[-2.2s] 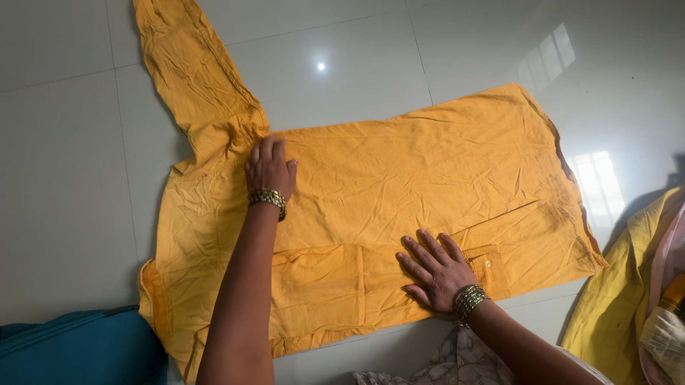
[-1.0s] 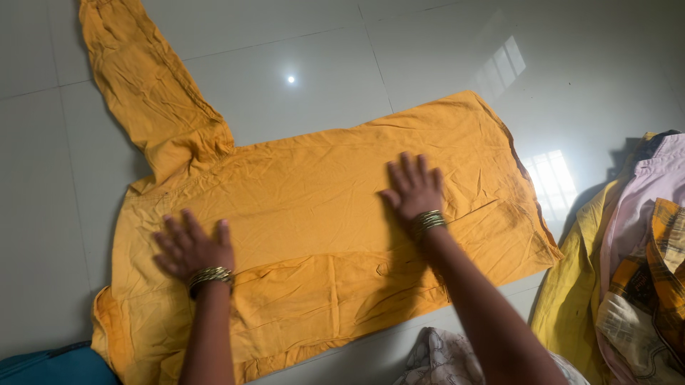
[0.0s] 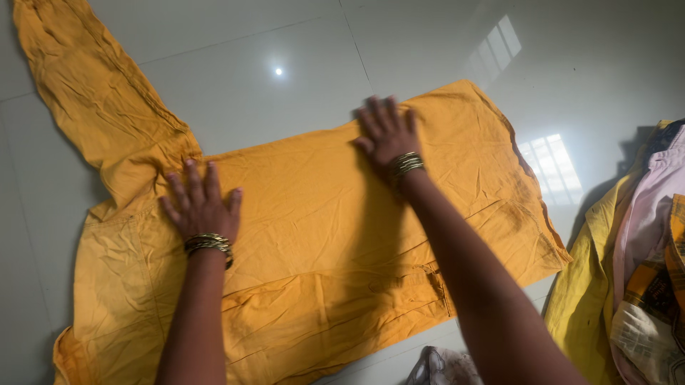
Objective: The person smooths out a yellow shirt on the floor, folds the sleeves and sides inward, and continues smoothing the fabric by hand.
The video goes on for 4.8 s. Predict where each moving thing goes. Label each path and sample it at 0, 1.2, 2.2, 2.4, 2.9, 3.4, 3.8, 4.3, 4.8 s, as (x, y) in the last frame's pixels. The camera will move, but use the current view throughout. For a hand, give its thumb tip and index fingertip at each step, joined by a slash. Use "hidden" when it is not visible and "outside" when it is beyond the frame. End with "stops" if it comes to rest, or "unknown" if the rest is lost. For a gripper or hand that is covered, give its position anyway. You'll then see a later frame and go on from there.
left hand: (238, 187)/(208, 161) (250, 238)/(212, 218) (262, 181)/(237, 153) (227, 185)/(197, 158) (162, 244)/(121, 231) (226, 289)/(198, 264) (196, 321)/(165, 308) (274, 333)/(240, 311) (280, 351)/(256, 325)
right hand: (353, 138)/(359, 106) (401, 196)/(412, 162) (318, 160)/(321, 122) (365, 133)/(373, 99) (485, 142)/(506, 116) (434, 254)/(444, 218) (465, 250)/(484, 223) (401, 328)/(401, 288) (401, 314)/(394, 291)

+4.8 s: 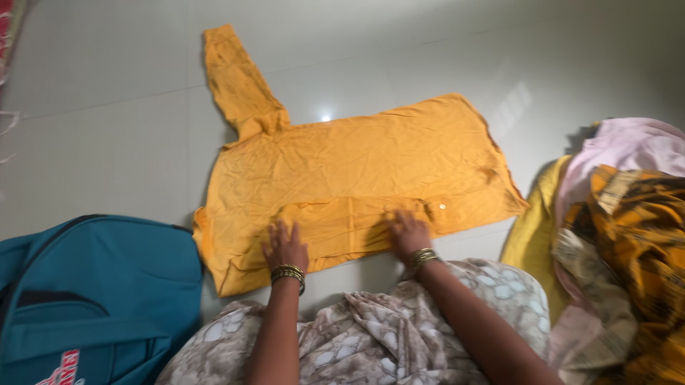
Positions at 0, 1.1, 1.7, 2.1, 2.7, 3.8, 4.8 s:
mustard-yellow long-sleeved shirt: (348, 184) (340, 168) (339, 170) (339, 167) (341, 171) (342, 171) (353, 183)
left hand: (303, 244)/(289, 221) (319, 240)/(307, 227) (313, 251)/(302, 234) (314, 251)/(304, 232) (319, 246)/(308, 231) (324, 244)/(312, 228) (280, 211)/(267, 208)
right hand: (392, 237)/(388, 221) (487, 187)/(488, 187) (480, 170)/(488, 162) (483, 157)/(488, 156) (514, 184)/(519, 185) (506, 185)/(513, 190) (446, 182)/(453, 165)

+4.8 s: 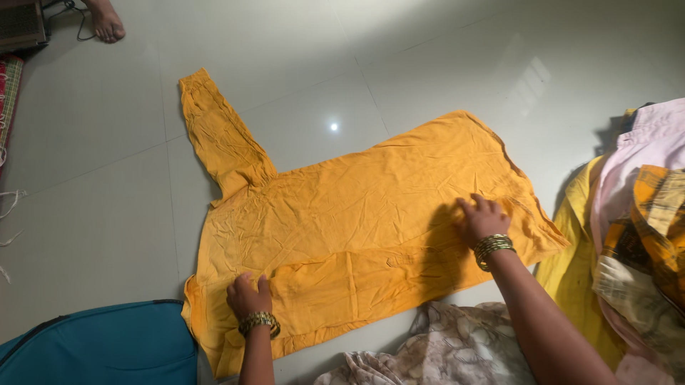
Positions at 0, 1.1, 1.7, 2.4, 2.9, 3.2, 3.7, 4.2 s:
mustard-yellow long-sleeved shirt: (345, 230) (348, 223) (358, 244) (360, 254) (358, 265) (350, 270) (336, 276) (356, 264)
left hand: (264, 278)/(249, 275) (194, 180)/(192, 171) (216, 281)/(219, 272) (212, 293)/(204, 280) (216, 327)/(182, 313) (233, 281)/(204, 263) (163, 288)/(162, 270) (226, 294)/(222, 302)
right hand: (451, 223)/(457, 199) (420, 237)/(436, 204) (424, 231)/(442, 207) (474, 199)/(500, 186) (490, 219)/(492, 203) (419, 238)/(427, 211) stops

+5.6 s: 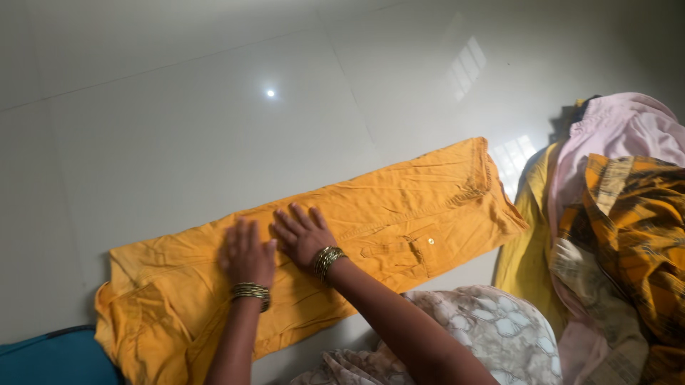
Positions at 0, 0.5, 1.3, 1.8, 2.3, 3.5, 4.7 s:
left hand: (272, 242)/(255, 222) (224, 249)/(192, 230) (223, 249)/(191, 231) (221, 250)/(190, 231) (354, 245)/(337, 217) (256, 221)/(214, 213) (191, 256)/(155, 244)
right hand: (282, 246)/(277, 222) (427, 175)/(439, 154) (288, 238)/(289, 203) (443, 172)/(460, 151) (401, 202)/(412, 176) stops

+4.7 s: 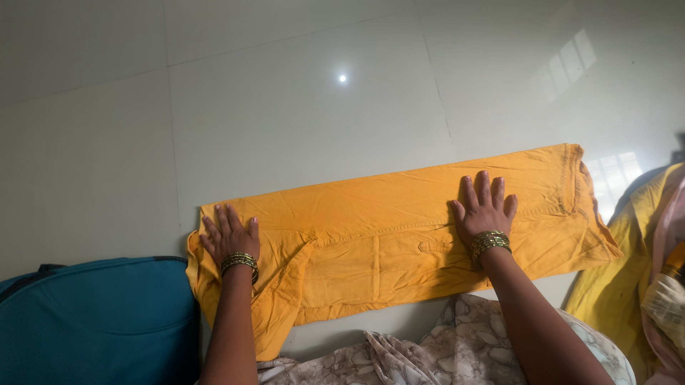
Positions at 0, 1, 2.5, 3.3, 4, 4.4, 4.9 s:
left hand: (253, 218)/(225, 203) (296, 210)/(263, 196) (270, 204)/(243, 189) (367, 222)/(349, 197) (325, 215)/(299, 196) (366, 205)/(354, 181) (300, 196)/(276, 177)
right hand: (454, 202)/(468, 176) (494, 185)/(517, 165) (512, 166)/(534, 146) (408, 221)/(414, 192) (451, 198)/(473, 173) (372, 204)/(374, 177) (451, 170)/(464, 144)

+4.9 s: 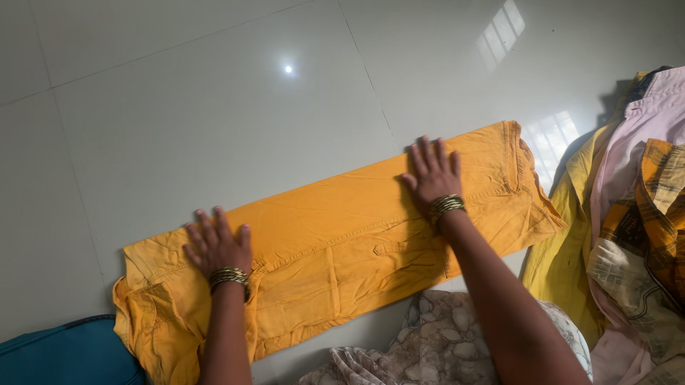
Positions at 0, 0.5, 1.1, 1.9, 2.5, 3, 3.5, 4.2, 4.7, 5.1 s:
left hand: (244, 223)/(213, 206) (202, 238)/(166, 229) (342, 255)/(328, 227) (256, 253)/(227, 240) (319, 227)/(302, 201) (204, 235)/(170, 223) (207, 238)/(170, 226) (198, 325)/(163, 319) (208, 316)/(164, 325) (230, 302)/(208, 292)
right hand: (401, 173)/(411, 143) (463, 160)/(485, 136) (372, 249)/(377, 214) (458, 192)/(486, 177) (342, 220)/(340, 188) (409, 163)/(424, 132) (460, 164)/(487, 138) (405, 288)/(410, 250) (406, 343)/(399, 301) (411, 351)/(400, 310)

